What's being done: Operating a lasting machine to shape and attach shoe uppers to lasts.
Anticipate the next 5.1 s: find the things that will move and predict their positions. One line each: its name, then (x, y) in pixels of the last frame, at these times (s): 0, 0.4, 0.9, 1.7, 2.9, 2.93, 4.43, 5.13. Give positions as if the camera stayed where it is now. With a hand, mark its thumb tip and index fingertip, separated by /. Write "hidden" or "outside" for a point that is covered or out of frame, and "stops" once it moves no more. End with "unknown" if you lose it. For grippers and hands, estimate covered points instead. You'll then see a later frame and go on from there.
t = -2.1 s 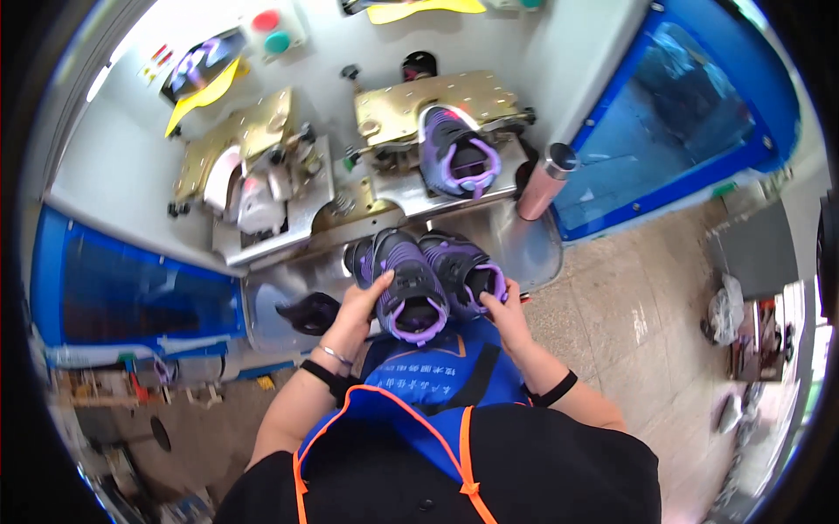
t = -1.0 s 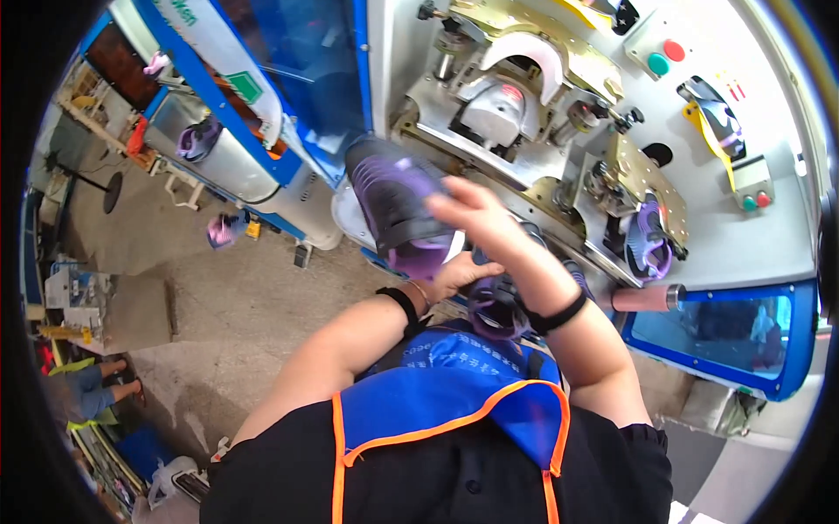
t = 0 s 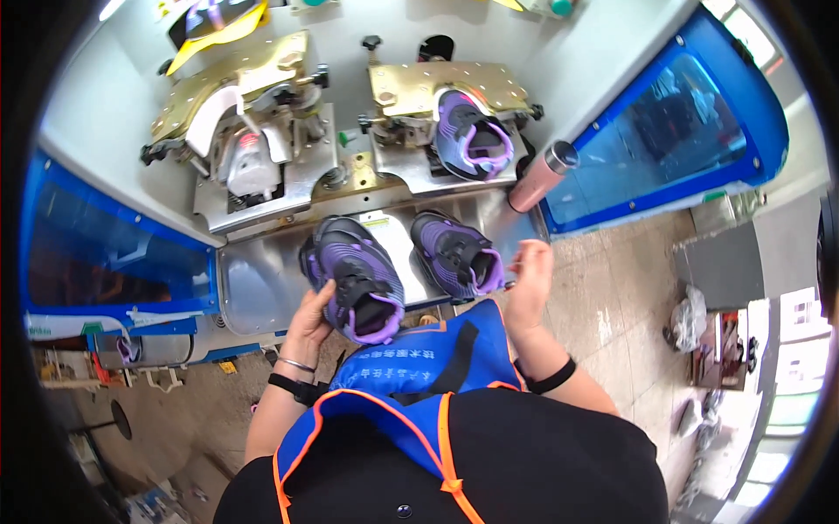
stack of black and purple shoe uppers: (351, 278) (353, 272) (362, 270) (362, 283) (365, 416) (368, 433) outside outside
black and purple shoe upper: (456, 254) (456, 254) (456, 254) (431, 264) (374, 345) (376, 355) outside outside
black and purple shoe upper: (471, 135) (471, 135) (472, 186) (428, 253) hidden hidden hidden hidden
left hand: (333, 282)/(342, 273) (335, 277)/(344, 270) (346, 272)/(352, 264) (349, 276)/(353, 263) (362, 440)/(355, 421) (369, 459)/(361, 441) outside outside
right hand: (524, 248)/(512, 245) (536, 269)/(513, 279) (479, 178)/(519, 160) (434, 238)/(449, 232) (391, 340)/(381, 327) (391, 351)/(380, 339) outside outside

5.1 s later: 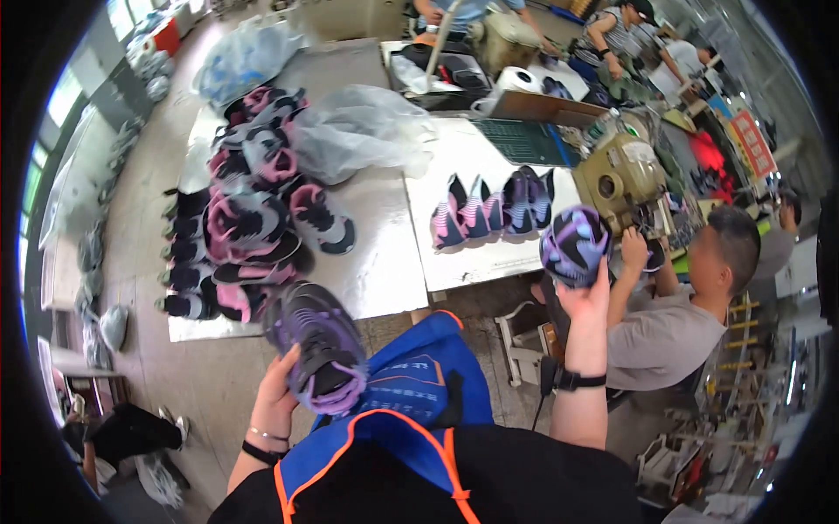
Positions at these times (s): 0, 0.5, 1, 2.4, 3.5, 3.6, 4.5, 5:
stack of black and purple shoe uppers: (317, 343) (310, 284) (489, 167) (614, 67) (558, 53) hidden hidden hidden
black and purple shoe upper: (575, 245) (576, 194) (574, 176) stops
stack of pink and navy shoe uppers: (252, 288) (252, 288) (252, 288) hidden hidden hidden (246, 286) (303, 275)
left hand: (297, 347)/(307, 340) (291, 267)/(301, 263) (492, 173)/(477, 166) (405, 164)/(406, 164) (330, 201)/(337, 205) (287, 196)/(294, 201) (284, 290)/(275, 289) (289, 304)/(289, 289)
right hand: (604, 254)/(586, 243) (600, 209)/(588, 204) (528, 175)/(504, 175) (612, 64)/(640, 83) (607, 62)/(614, 60) (608, 51)/(612, 48) (294, 269)/(286, 258) (348, 294)/(335, 292)

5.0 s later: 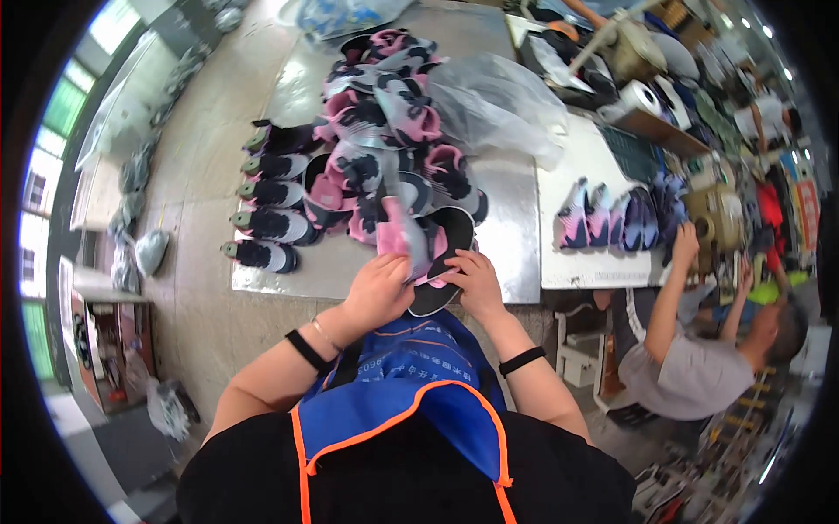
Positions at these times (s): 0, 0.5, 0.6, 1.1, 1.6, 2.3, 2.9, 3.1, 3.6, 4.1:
stack of pink and navy shoe uppers: (422, 255) (431, 240) (437, 235) (444, 263) (463, 251) (460, 289) (449, 280) (458, 265) (505, 285) (475, 270)
pink and navy shoe upper: hidden hidden hidden (368, 218) (368, 218) (384, 221) (452, 198) (462, 253) hidden hidden
pink and navy shoe upper: (455, 181) (455, 181) (455, 181) (455, 181) (455, 181) (455, 181) (455, 181) (455, 181) (459, 189) (511, 253)
left hand: (402, 285)/(407, 270) (392, 269)/(402, 252) (410, 257)/(418, 244) (432, 220)/(454, 239) (439, 316)/(438, 294) (380, 215)/(369, 211) (448, 266)/(442, 251) (457, 316)/(458, 293) (435, 186)/(445, 174) (484, 234)/(467, 255)
right hand: (459, 281)/(446, 277) (472, 274)/(484, 272) (473, 272)/(488, 277) (507, 286)/(528, 283) (479, 331)/(495, 313) (464, 307)/(457, 298) (448, 294)/(446, 286) (452, 297)/(456, 284) (510, 302)/(498, 294) (488, 283)/(478, 279)

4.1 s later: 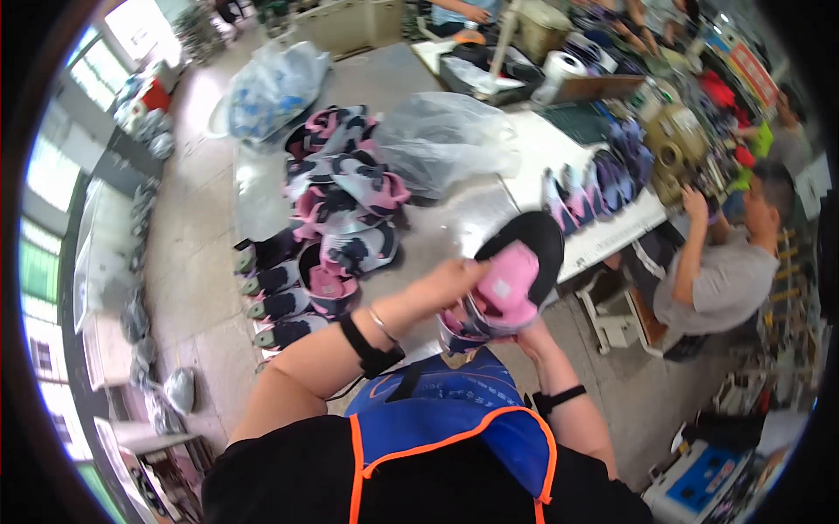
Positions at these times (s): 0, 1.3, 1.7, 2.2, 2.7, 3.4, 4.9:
stack of pink and navy shoe uppers: (492, 295) (485, 310) (476, 313) (464, 317) (449, 322) (548, 476) hidden
pink and navy shoe upper: hidden hidden hidden hidden (312, 224) (607, 510) hidden
left hand: (487, 266)/(480, 290) (339, 175)/(334, 180) (347, 177)/(331, 178) (346, 256)/(317, 206) (345, 239)/(331, 222) (571, 496)/(590, 503) outside
right hand: (508, 302)/(497, 301) (501, 321)/(498, 309) unknown

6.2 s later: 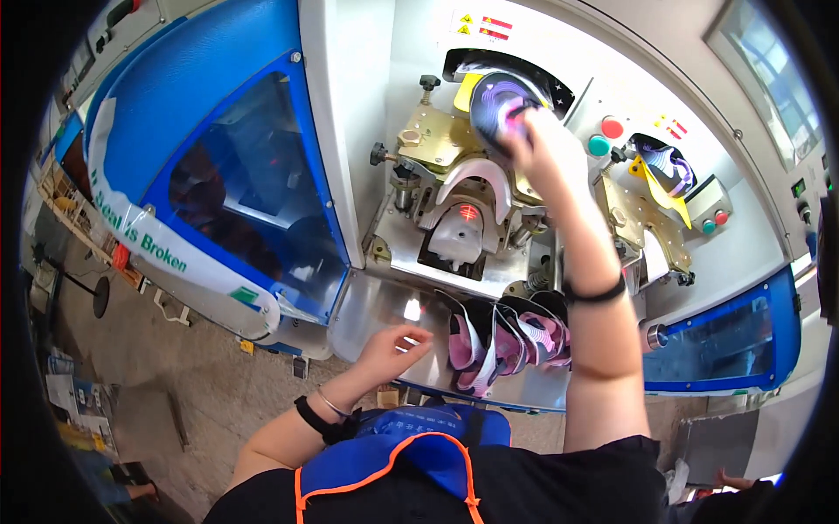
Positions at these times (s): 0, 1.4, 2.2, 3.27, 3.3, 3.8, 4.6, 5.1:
black and purple shoe upper: (505, 111) (459, 226) (463, 238) stops
black and purple shoe upper: (666, 164) (666, 164) (666, 164) (645, 252) (635, 258) (530, 299) (469, 341) (471, 344)
pink and navy shoe upper: hidden (581, 349) (581, 349) hidden hidden (578, 359) (525, 101) (516, 76)
left hand: (429, 349)/(431, 336) (434, 260)/(447, 268) (425, 266)/(437, 279) (563, 331)/(564, 339) (572, 329)/(575, 330) (503, 337)/(513, 316) (440, 386)/(454, 354) (433, 388)/(456, 358)
right hand: (506, 146)/(524, 133) (433, 254)/(451, 235) (436, 266)/(450, 240) (629, 302)/(645, 296) (613, 319)/(631, 310) (575, 382)/(592, 370) (534, 121)/(549, 108) (554, 173)/(583, 149)

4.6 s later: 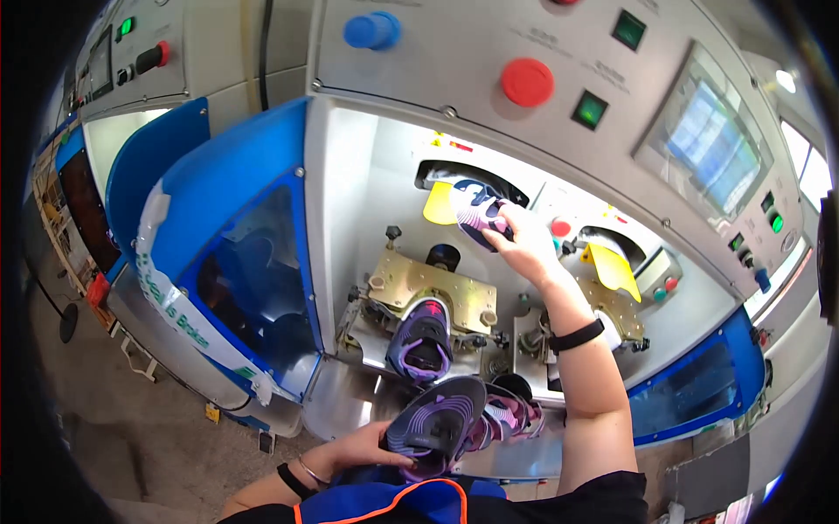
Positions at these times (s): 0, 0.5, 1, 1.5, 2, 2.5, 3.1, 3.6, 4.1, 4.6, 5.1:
black and purple shoe upper: (435, 423) (437, 425) (456, 431) (514, 430) (577, 393) (575, 369) stops
pink and navy shoe upper: (480, 214) (473, 190) (473, 190) (473, 190) (473, 190) (473, 190) (473, 190) (473, 190) (473, 190) (473, 190) hidden
left hand: (411, 461)/(423, 435) (405, 462)/(425, 438) (415, 464)/(436, 440) (474, 459)/(484, 447) (542, 399)/(552, 406) (554, 370)/(564, 377) (561, 373)/(567, 380) (560, 375)/(564, 383) (557, 381)/(563, 388) (550, 396)/(556, 404) (527, 449)/(517, 456)
right hand: (487, 232)/(501, 219) (505, 275)/(530, 252) (595, 336)/(591, 340) (649, 383)/(636, 390) (592, 410)/(597, 391) (567, 376)/(577, 361) (572, 372)/(577, 360) (572, 374)/(574, 362) (572, 374)/(574, 360) (569, 379)/(573, 362) (553, 412)/(556, 397)

